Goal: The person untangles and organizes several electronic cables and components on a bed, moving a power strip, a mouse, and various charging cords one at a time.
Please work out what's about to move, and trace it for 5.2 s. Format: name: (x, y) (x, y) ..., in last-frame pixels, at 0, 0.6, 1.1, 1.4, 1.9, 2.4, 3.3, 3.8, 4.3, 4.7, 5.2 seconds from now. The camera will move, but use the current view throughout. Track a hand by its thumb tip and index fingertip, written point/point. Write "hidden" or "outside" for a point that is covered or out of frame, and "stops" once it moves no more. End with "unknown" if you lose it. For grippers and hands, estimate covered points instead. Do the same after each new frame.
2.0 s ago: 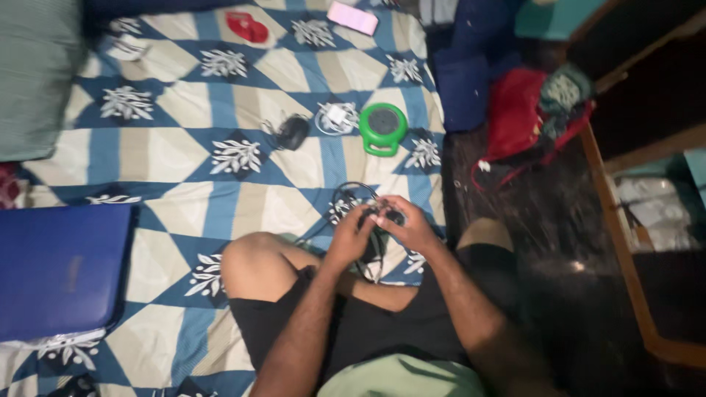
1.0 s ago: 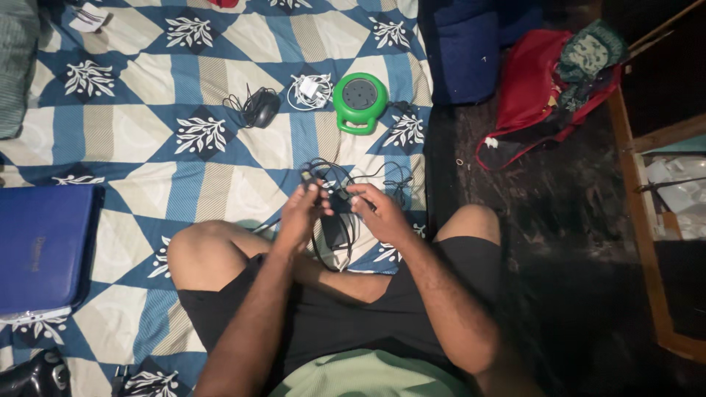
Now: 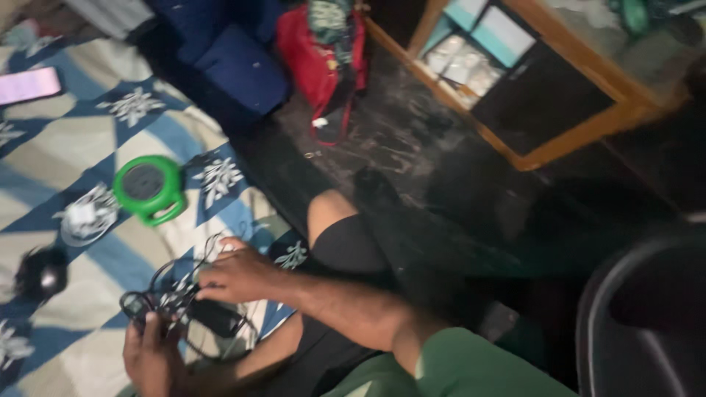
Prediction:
black laptop charger with cable: (182, 303) (202, 306) (199, 322) (181, 323) (178, 321) (187, 319) (188, 314) (186, 319) (171, 328) (189, 311) (199, 312)
left hand: (153, 316)/(155, 309) (194, 316)/(200, 310) (206, 328)/(216, 325) (172, 327)/(182, 325) (143, 324)/(156, 308) (165, 315)/(175, 305) (181, 309)/(187, 298) (179, 310)/(190, 307) (140, 325)/(153, 317) (192, 313)/(181, 306) (208, 324)/(193, 312)
right hand: (202, 299)/(208, 286) (210, 310)/(210, 289) (208, 333)/(196, 309) (186, 310)/(182, 296) (193, 307)/(181, 296) (208, 318)/(200, 314) (193, 292)/(211, 297) (188, 318)/(193, 306) (180, 315)/(176, 306) (197, 284)/(209, 297) (195, 279)/(190, 283)

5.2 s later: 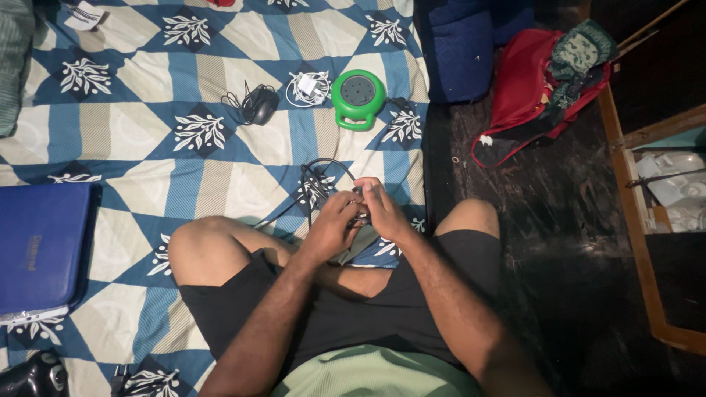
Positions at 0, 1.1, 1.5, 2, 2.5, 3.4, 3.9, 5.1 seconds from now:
black laptop charger with cable: (355, 210) (332, 200) (339, 201) (330, 204) (324, 208) (333, 207) (344, 215) (334, 202)
left hand: (358, 223)/(361, 207) (327, 185)/(330, 183) (339, 193)/(347, 191) (312, 181)/(329, 179) (301, 178)/(321, 175) (339, 197)/(334, 202) (354, 231)/(353, 225) (334, 197)/(336, 185)
right hand: (371, 185)/(357, 184) (361, 197)/(359, 184) (344, 216)/(339, 200) (334, 228)/(344, 195) (334, 233)/(332, 224) (357, 206)/(360, 203) (361, 196)/(370, 194) (346, 210)/(348, 189)

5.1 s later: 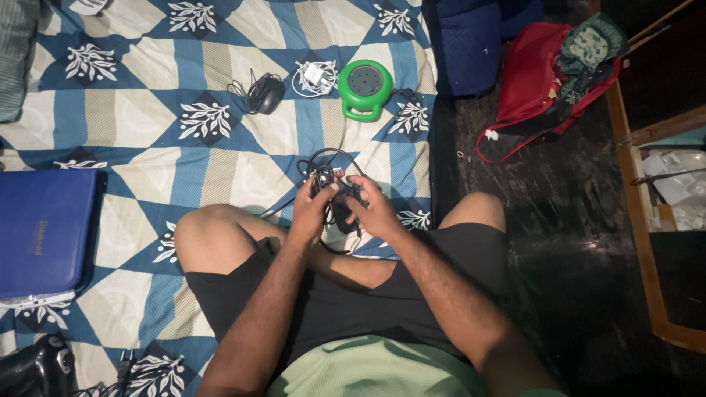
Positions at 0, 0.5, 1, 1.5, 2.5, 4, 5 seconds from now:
black laptop charger with cable: (334, 193) (327, 199) (324, 200) (320, 200) (349, 206) (351, 206) (344, 199)
left hand: (334, 187)/(337, 176) (315, 176)/(323, 174) (312, 176)/(317, 174) (307, 177)/(311, 178) (357, 220)/(360, 211) (358, 229)/(349, 205) (349, 214)/(347, 185)
right hand: (347, 201)/(349, 179) (357, 191)/(352, 185) (346, 218)/(351, 216) (349, 225)/(351, 219) (363, 190)/(362, 181) (367, 205)/(369, 195) (360, 213)/(362, 214)

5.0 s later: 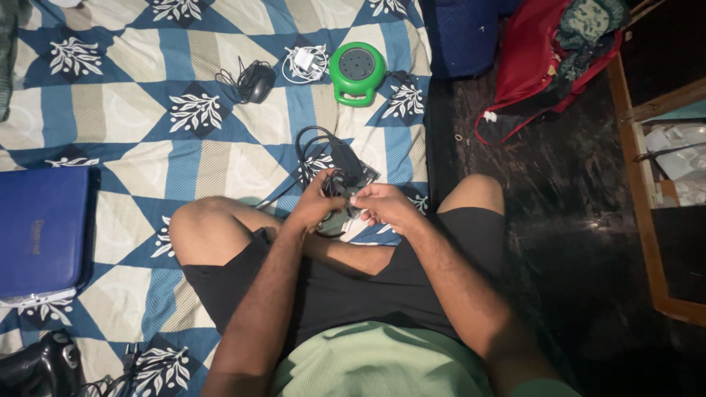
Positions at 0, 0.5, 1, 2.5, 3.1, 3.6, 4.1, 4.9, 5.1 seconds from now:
left hand: (345, 202)/(342, 173) (334, 189)/(337, 180) (347, 207)/(343, 191) (320, 177)/(327, 178) (326, 176)/(325, 172) (339, 190)/(326, 170) (324, 176)/(326, 173) (326, 184)/(334, 191) (320, 182)/(333, 189)
right hand: (356, 201)/(358, 202) (353, 213)/(351, 208) (350, 216)/(347, 215) (347, 216)/(351, 207) (368, 192)/(359, 179) (302, 149)/(306, 152) (370, 196)/(371, 197) (332, 181)/(316, 175) (336, 179)/(324, 178)

